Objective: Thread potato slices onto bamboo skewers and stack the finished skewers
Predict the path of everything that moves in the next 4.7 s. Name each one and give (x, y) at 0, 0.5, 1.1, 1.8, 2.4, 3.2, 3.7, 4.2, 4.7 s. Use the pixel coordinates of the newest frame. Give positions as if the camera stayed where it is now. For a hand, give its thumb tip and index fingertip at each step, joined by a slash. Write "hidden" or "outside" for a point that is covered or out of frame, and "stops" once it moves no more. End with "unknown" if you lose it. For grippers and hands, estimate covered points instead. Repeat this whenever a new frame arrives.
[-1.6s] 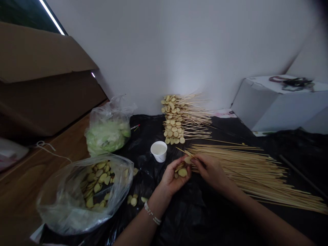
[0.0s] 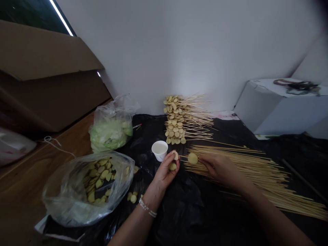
bamboo skewer with potato slices: (193, 159) (193, 160) (194, 159) (192, 160) (190, 161) (189, 162) stops
left hand: (175, 155)/(174, 151) (176, 155)/(175, 152) (175, 155)/(174, 152) (177, 155)/(175, 153) (178, 156)/(175, 154) (179, 156)/(177, 155) (176, 155)/(175, 155) (178, 156)/(177, 157) (179, 156)/(178, 157)
right hand: (202, 162)/(201, 166) (201, 163)/(200, 168) (202, 162)/(201, 166) (201, 162)/(200, 166) (203, 168)/(198, 169) (199, 167)/(196, 170) (199, 165)/(197, 170) (199, 168)/(196, 173) (196, 167)/(195, 174)

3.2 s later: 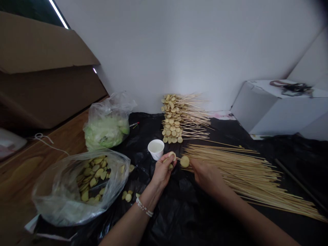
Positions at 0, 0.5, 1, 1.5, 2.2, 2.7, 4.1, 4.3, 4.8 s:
left hand: (175, 155)/(172, 154) (171, 154)/(171, 154) (174, 155)/(173, 156) (174, 155)/(173, 156) (175, 156)/(174, 157) (179, 157)/(179, 159) (171, 153)/(173, 153) stops

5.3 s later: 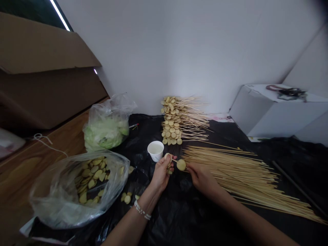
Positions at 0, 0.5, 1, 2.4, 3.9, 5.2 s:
bamboo skewer with potato slices: (181, 165) (181, 165) (180, 162) (189, 152) (181, 164) (194, 160)
round potato slice: (169, 158) (169, 158) (172, 158) (184, 147) (173, 161) (187, 158)
handful of potato slices: (170, 171) (171, 171) (173, 172) (173, 169) (179, 176) (170, 171)
left hand: (171, 156)/(174, 157) (172, 155)/(174, 158) (175, 156)/(179, 158) (171, 157)/(179, 154) (173, 155)/(187, 161) (173, 158)/(172, 157)
right hand: (190, 169)/(187, 175) (190, 169)/(186, 174) (187, 166)/(186, 172) (187, 163)/(186, 161) (184, 168)/(183, 171) (200, 163)/(201, 170)

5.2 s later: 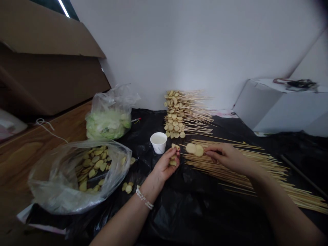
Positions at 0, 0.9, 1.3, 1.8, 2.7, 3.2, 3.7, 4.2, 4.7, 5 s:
bamboo skewer with potato slices: (198, 150) (196, 153) (194, 154) (192, 155) (191, 154) (192, 156) (190, 157) (190, 156) (195, 157) (197, 157)
round potato slice: (191, 148) (188, 151) (186, 152) (185, 152) (184, 152) (185, 153) (183, 154) (183, 153) (188, 155) (190, 155)
right hand: (205, 152)/(206, 160) (202, 155)/(202, 162) (201, 156)/(200, 163) (199, 157)/(199, 164) (198, 158)/(197, 163) (199, 158)/(198, 165) (196, 161)/(197, 168) (196, 159)/(198, 167) (204, 159)/(209, 167) (205, 159)/(210, 167)

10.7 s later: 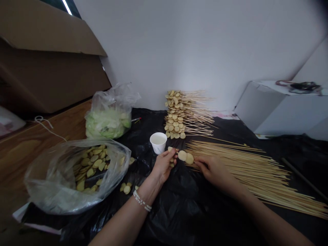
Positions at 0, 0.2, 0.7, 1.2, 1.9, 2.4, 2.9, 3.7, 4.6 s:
bamboo skewer with potato slices: (189, 159) (189, 159) (192, 153) (221, 136) (177, 124) (179, 115) stops
round potato slice: (182, 156) (182, 156) (186, 149) (215, 132) (172, 123) (175, 114) stops
small potato slice: (172, 150) (172, 150) (178, 145) (209, 125) (166, 122) (169, 113) stops
handful of potato slices: (172, 163) (172, 164) (173, 163) (173, 163) (173, 164) (173, 164) (172, 163) (173, 158) (176, 158)
left hand: (178, 149)/(178, 151) (179, 150)/(178, 152) (176, 146)/(179, 150) (180, 152)/(180, 151) (180, 153)/(180, 151) (180, 152)/(180, 151) (178, 151)/(178, 149) (176, 157)/(178, 145) (181, 158)/(181, 145)
right hand: (196, 162)/(196, 171) (196, 162)/(195, 170) (199, 158)/(198, 164) (225, 143)/(223, 144) (184, 125)/(181, 126) (185, 117)/(183, 117) (191, 118)/(189, 119) (213, 143)/(208, 144) (219, 143)/(218, 147)

